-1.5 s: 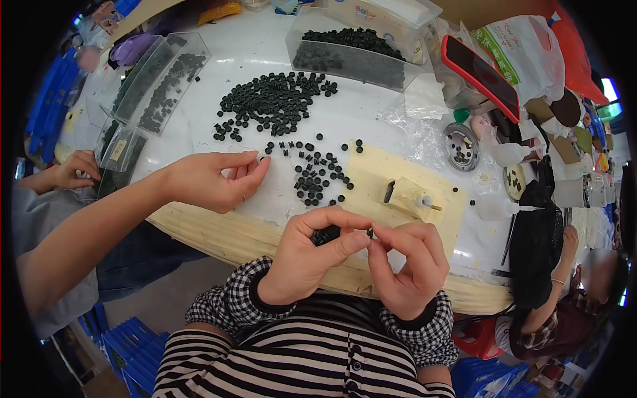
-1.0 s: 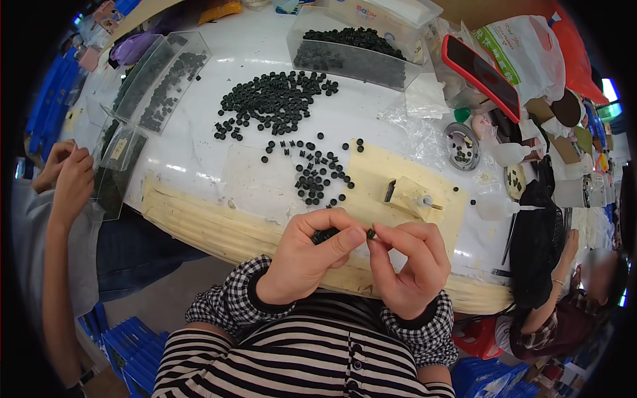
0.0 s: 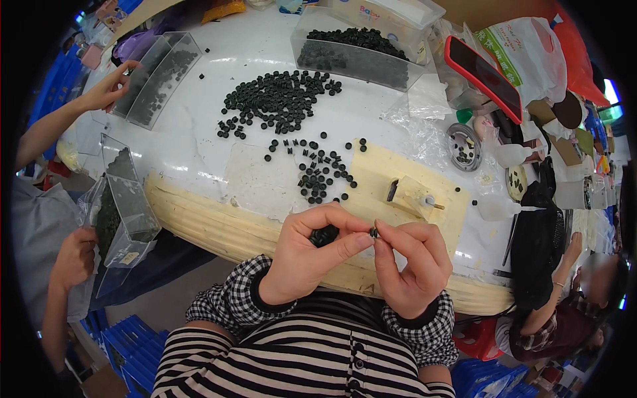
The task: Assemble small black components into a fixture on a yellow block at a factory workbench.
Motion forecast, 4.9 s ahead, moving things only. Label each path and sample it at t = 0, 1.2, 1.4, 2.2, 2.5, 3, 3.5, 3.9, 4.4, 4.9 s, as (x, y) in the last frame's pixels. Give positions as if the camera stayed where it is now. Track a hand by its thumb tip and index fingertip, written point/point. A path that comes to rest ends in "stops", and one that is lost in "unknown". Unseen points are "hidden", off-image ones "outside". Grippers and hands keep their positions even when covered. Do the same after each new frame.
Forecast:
handful of small black parts: (323, 236) (325, 237) (326, 239) (330, 245) (331, 234) (335, 240) (332, 237) (336, 236) (336, 235) (341, 243)
left hand: (365, 241)/(367, 231) (362, 241)/(369, 233) (363, 241)/(371, 233) (368, 247)/(374, 240) (359, 231)/(369, 233) (364, 239)/(372, 241) (360, 230)/(374, 233) (365, 230)/(369, 240) (367, 229)/(369, 241) (368, 224)/(382, 234)
right hand: (378, 239)/(383, 221) (372, 241)/(380, 218) (375, 243)/(384, 220) (376, 240)/(387, 239) (366, 244)/(382, 233) (373, 247)/(382, 244) (372, 239)/(388, 236) (372, 246)/(390, 242) (371, 248)/(391, 243) (373, 246)/(388, 236)

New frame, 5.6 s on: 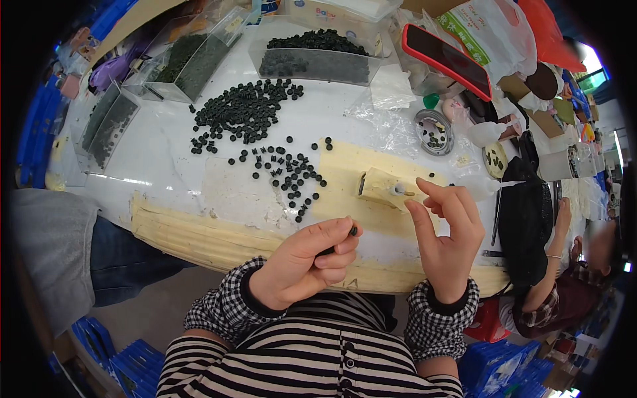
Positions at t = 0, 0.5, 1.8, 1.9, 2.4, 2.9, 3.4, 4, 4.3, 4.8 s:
handful of small black parts: (326, 250) (326, 250) (326, 251) (326, 250) (324, 247) (325, 250) (325, 250) (325, 249) (330, 250) (317, 239)
thin glue applicator needle: (408, 193) (401, 232) (385, 225) (409, 212) (405, 188) (375, 229) (383, 225) (398, 190) stops
left hand: (343, 216)/(355, 238) (343, 216)/(357, 233) (345, 217)/(358, 234) (345, 217)/(358, 234) (339, 213)/(354, 228) (341, 216)/(358, 228) (343, 215)/(351, 231) (341, 214)/(357, 228) (341, 214)/(364, 219) (340, 220)/(359, 223)
right hand: (413, 206)/(423, 186) (414, 226)/(424, 220) (399, 219)/(406, 216) (427, 207)/(429, 205) (416, 187)/(425, 187) (377, 225)/(389, 220) (391, 220)/(403, 218) (405, 191)/(416, 181) (357, 240)/(373, 228) (359, 237)/(367, 221)

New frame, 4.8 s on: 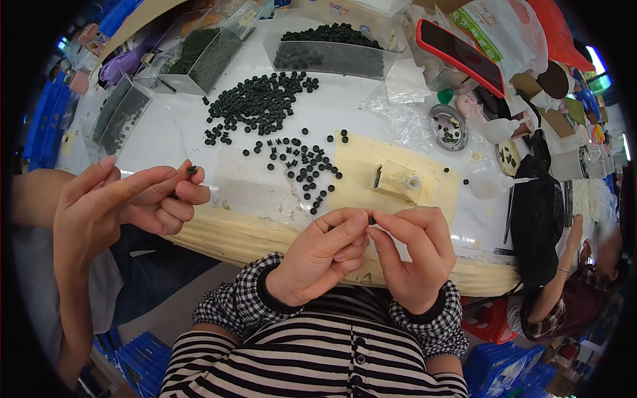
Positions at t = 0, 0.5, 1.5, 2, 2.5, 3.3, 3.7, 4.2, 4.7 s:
handful of small black parts: (331, 231) (339, 233) (336, 234) (331, 233) (329, 232) (327, 232) (328, 233) (332, 234) (269, 224)
small black wheel: (371, 220) (385, 228) (385, 234) (377, 230) (372, 235) (369, 234) (367, 228) (371, 230) (322, 201)
left hand: (355, 212)/(374, 216) (367, 222)/(380, 228) (365, 222)/(378, 233) (359, 222)/(368, 232) (358, 222)/(366, 233) (356, 222)/(363, 233) (355, 220)/(360, 233) (354, 217)/(363, 234) (262, 194)/(283, 185)
right hand: (374, 230)/(383, 213) (384, 230)/(391, 231) (379, 235)/(387, 229) (372, 235)/(384, 227) (364, 242)/(381, 226) (364, 240)/(375, 224) (369, 235)/(373, 220) (368, 239)/(376, 220) (357, 227)/(359, 210)

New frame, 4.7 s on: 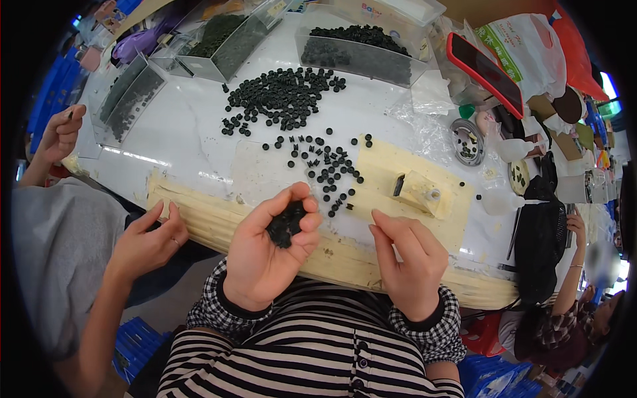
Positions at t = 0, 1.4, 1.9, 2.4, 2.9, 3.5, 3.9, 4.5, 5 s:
handful of small black parts: (286, 224) (280, 208) (293, 219) (298, 221) (300, 220) (326, 231) (347, 239) (353, 234) (352, 235)
small black wheel: (351, 191) (362, 223) (368, 236) (373, 234) (382, 230) (370, 181) stops
left hand: (280, 192)/(304, 185) (277, 183)/(301, 167) (293, 192)/(317, 179) (299, 194)/(323, 180) (302, 192)/(326, 181) (326, 200)/(359, 187) (351, 209)/(382, 200) (379, 227)/(394, 229) (379, 235)/(393, 228)
right hand: (373, 233)/(378, 216) (362, 232)/(368, 219) (367, 242)/(377, 232) (373, 237)/(382, 232) (378, 234)/(391, 233) (384, 228)/(383, 204) (378, 238)/(380, 225) (395, 238)/(401, 223) (395, 241)/(401, 224)

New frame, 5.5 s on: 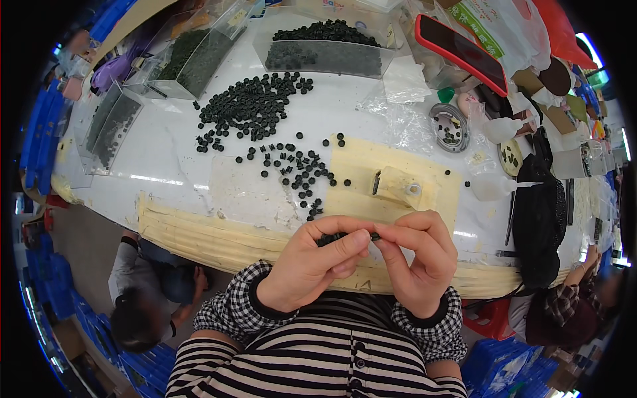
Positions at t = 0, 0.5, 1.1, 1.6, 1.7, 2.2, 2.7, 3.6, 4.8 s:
handful of small black parts: (330, 240) (328, 238) (329, 236) (328, 238) (327, 238) (327, 234) (319, 240) (316, 239) (325, 232)
small black wheel: (374, 237) (371, 233) (373, 229) (378, 233) (377, 233) (373, 225) (371, 222) (370, 225) (366, 220)
left hand: (358, 238)/(373, 227) (363, 238)/(370, 226) (359, 233)/(372, 225) (361, 236)/(373, 221) (362, 238)/(372, 222) (361, 230)/(369, 218) (362, 235)/(368, 218) (360, 236)/(365, 219) (350, 224)/(368, 218)
right hand: (380, 239)/(380, 222) (380, 237)/(381, 221) (381, 235)/(381, 217) (378, 238)/(387, 222) (378, 238)/(387, 222) (378, 238)/(381, 218) (376, 245)/(375, 223) (375, 247)/(374, 226) (419, 196)/(425, 181)

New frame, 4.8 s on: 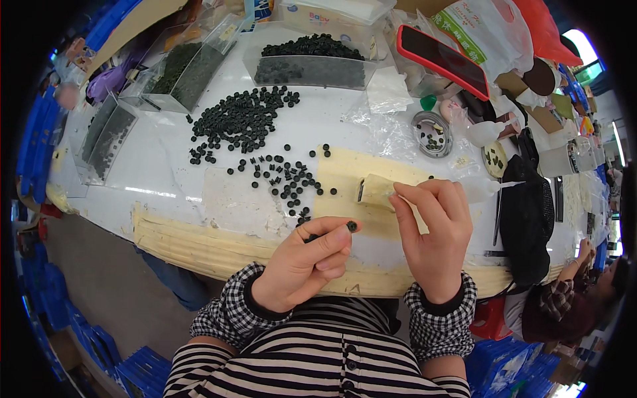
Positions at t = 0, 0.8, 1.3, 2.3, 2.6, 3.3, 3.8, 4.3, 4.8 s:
handful of small black parts: (313, 239) (314, 240) (314, 237) (309, 246) (313, 249) (311, 250) stops
small black wheel: (351, 226) (355, 231) (354, 228) (358, 231) (364, 235) (362, 239) (360, 241) stops
thin glue applicator needle: (396, 193) (385, 225) (412, 209) (396, 190) stops
left hand: (336, 230)/(353, 224) (341, 233)/(358, 231) (339, 233)/(353, 226) (350, 242)/(355, 226) (356, 246)/(361, 228) (353, 247)/(358, 232) (350, 249)/(357, 235) (351, 250)/(355, 237) (350, 252)/(355, 241)
right hand: (402, 202)/(407, 187) (399, 222)/(398, 214) (425, 209)/(425, 205) (367, 258)/(364, 232) (369, 259)/(370, 235) (367, 263)/(366, 240) (367, 266)/(364, 242) stops

